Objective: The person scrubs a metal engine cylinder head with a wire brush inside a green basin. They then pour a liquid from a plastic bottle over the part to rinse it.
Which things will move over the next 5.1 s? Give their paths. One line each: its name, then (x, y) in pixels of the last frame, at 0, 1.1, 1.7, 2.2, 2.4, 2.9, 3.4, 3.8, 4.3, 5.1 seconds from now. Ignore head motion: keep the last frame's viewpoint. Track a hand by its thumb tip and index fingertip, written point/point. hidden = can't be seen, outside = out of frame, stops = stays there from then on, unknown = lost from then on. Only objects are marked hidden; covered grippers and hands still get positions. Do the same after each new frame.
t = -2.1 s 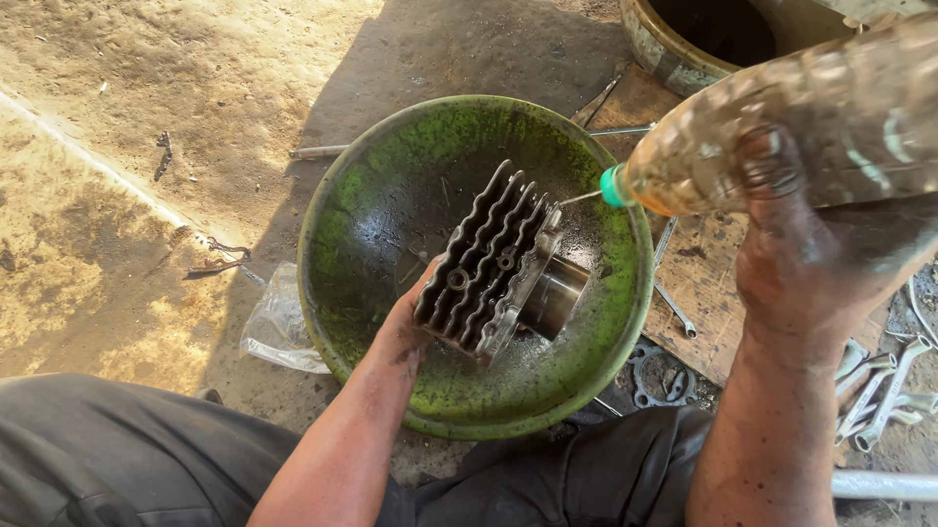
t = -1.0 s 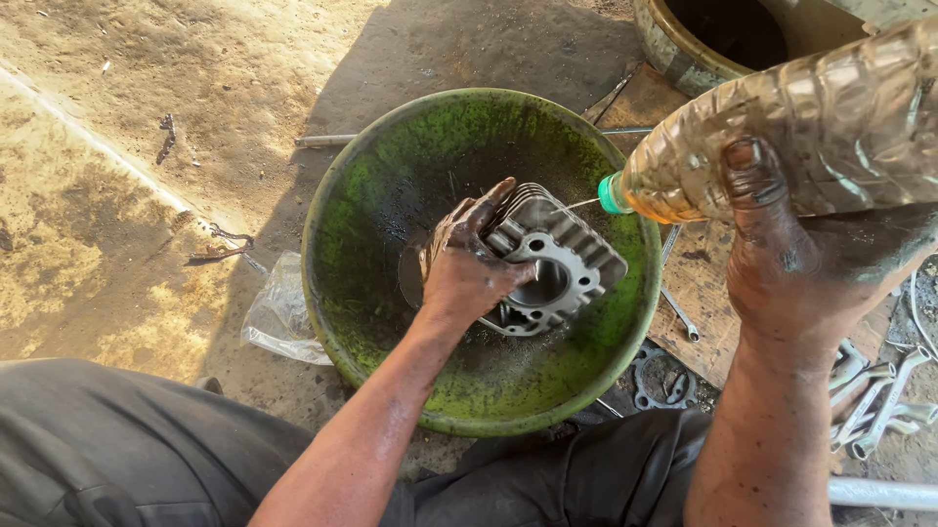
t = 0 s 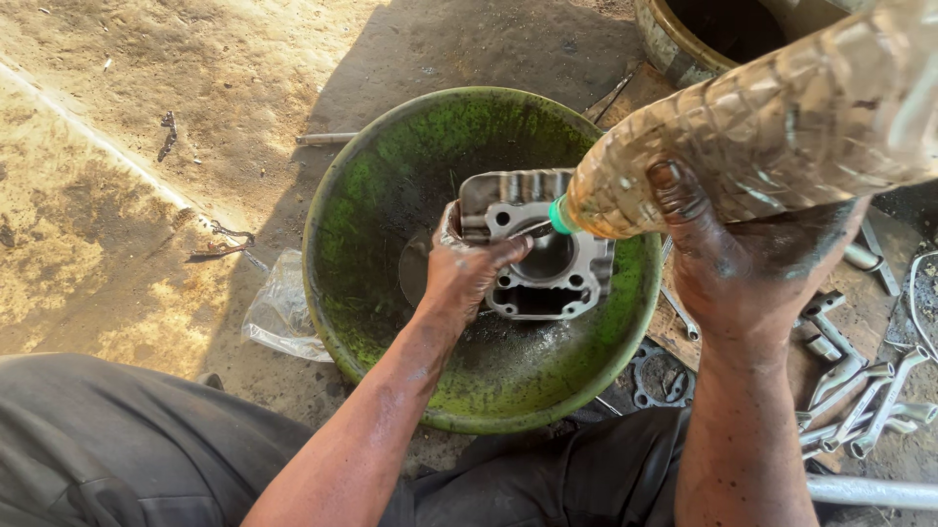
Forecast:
finned metal engine cylinder: (536, 246) (494, 190) (493, 185) (495, 181) (494, 174) (505, 184) (481, 190) stops
clear plastic bottle with green cap: (755, 135) (738, 145) (742, 152) (740, 151) (736, 156) (780, 149) (734, 156) (724, 152) (721, 143) (736, 140)
left hand: (530, 243)/(497, 203) (463, 188)/(448, 177) (441, 180)/(461, 180) (440, 177)/(466, 171) (436, 177)/(468, 173) (462, 168)/(441, 178) (451, 163)/(419, 189) (453, 166)/(418, 190) (458, 170)/(424, 180) (437, 161)/(411, 193)
right hand: (666, 193)/(772, 134) (631, 222)/(735, 135) (653, 207)/(737, 142) (648, 210)/(716, 146) (672, 201)/(764, 141) (724, 179)/(874, 130) (655, 204)/(784, 163) (647, 209)/(792, 184) (634, 206)/(774, 145) (658, 186)/(807, 148)

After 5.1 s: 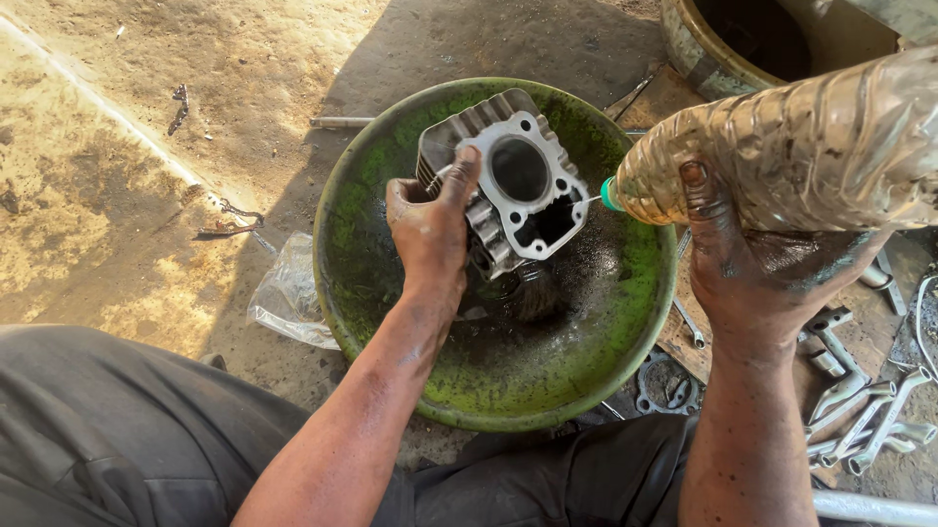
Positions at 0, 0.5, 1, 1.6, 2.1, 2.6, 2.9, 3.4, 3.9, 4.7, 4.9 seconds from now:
finned metal engine cylinder: (506, 180) (523, 202) (572, 243) (565, 237) (550, 212) (523, 196) (513, 188) (511, 183) (498, 179) (509, 189) (512, 185)
clear plastic bottle with green cap: (784, 154) (790, 147) (803, 155) (812, 146) (825, 147) (819, 143) (823, 142) (808, 138) (801, 152) (798, 164) (813, 171)
left hand: (468, 152)/(436, 182) (469, 172)/(461, 187) (505, 189)/(526, 201) (508, 194)/(503, 202) (485, 181)/(483, 185) (444, 167)/(462, 167) (431, 165)/(444, 164) (436, 163)/(442, 160) (407, 184)/(458, 184) (441, 189)/(497, 191) (442, 188)/(497, 192)
right hand: (696, 195)/(861, 167) (750, 182)/(881, 151) (766, 172)/(901, 154) (743, 174)/(906, 161) (750, 177)/(908, 152) (746, 182)/(889, 146) (756, 188)/(883, 151) (717, 197)/(860, 153) (752, 194)/(892, 160) (760, 194)/(896, 157) (780, 186)/(887, 157)

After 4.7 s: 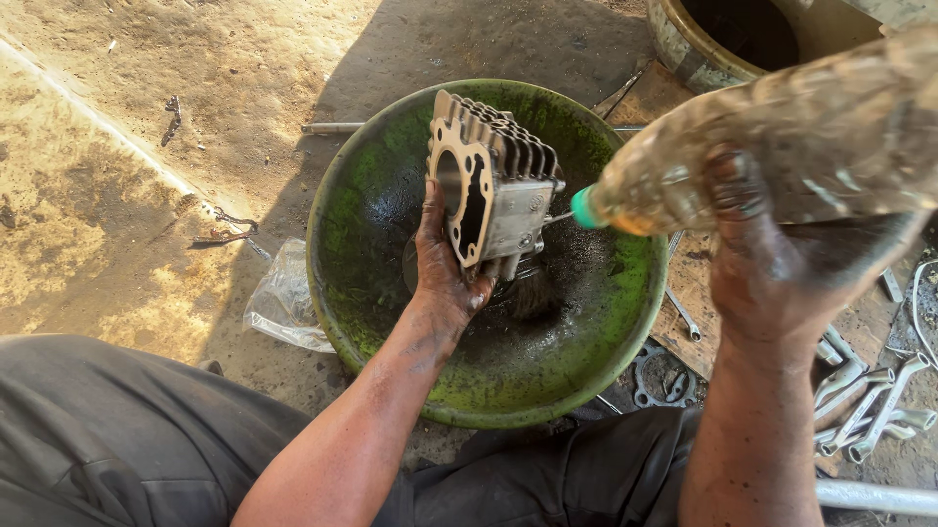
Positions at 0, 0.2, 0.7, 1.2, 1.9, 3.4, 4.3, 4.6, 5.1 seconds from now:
finned metal engine cylinder: (491, 183) (494, 180) (500, 182) (471, 173) (136, 230) (76, 255) stops
clear plastic bottle with green cap: (769, 146) (785, 153) (789, 151) (792, 130) (591, 235) (501, 112) (559, 158) (566, 159) (568, 168)
left hand: (428, 188)/(485, 188) (430, 187)/(485, 189) (437, 187)/(493, 191) (442, 170)/(453, 174) (72, 153)/(98, 157) (526, 128)/(499, 80) (574, 186)/(562, 116) (573, 188)/(566, 123) (575, 202)/(574, 146)
right hand: (734, 178)/(864, 136) (753, 170)/(855, 136) (788, 160)/(827, 149) (781, 136)/(802, 124) (590, 223)/(577, 218) (524, 236)/(514, 221) (500, 259)/(499, 250) (508, 250)/(506, 234) (496, 255)/(499, 241)

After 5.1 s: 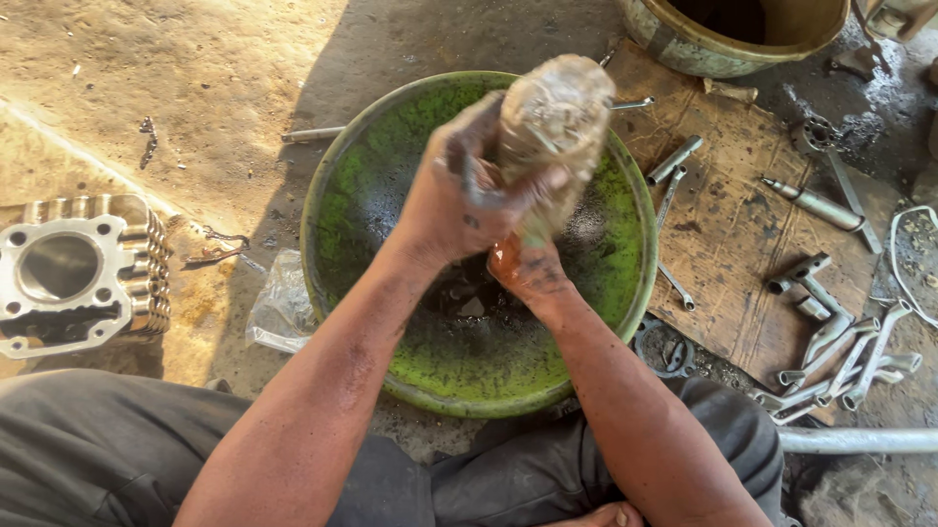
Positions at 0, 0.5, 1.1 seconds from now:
clear plastic bottle with green cap: (550, 143) (575, 177) (533, 140)
left hand: (560, 176)/(554, 122) (568, 201)/(566, 143) (532, 165)/(507, 103)
right hand: (493, 239)/(494, 226) (499, 236)/(501, 223) (521, 211)/(518, 223)

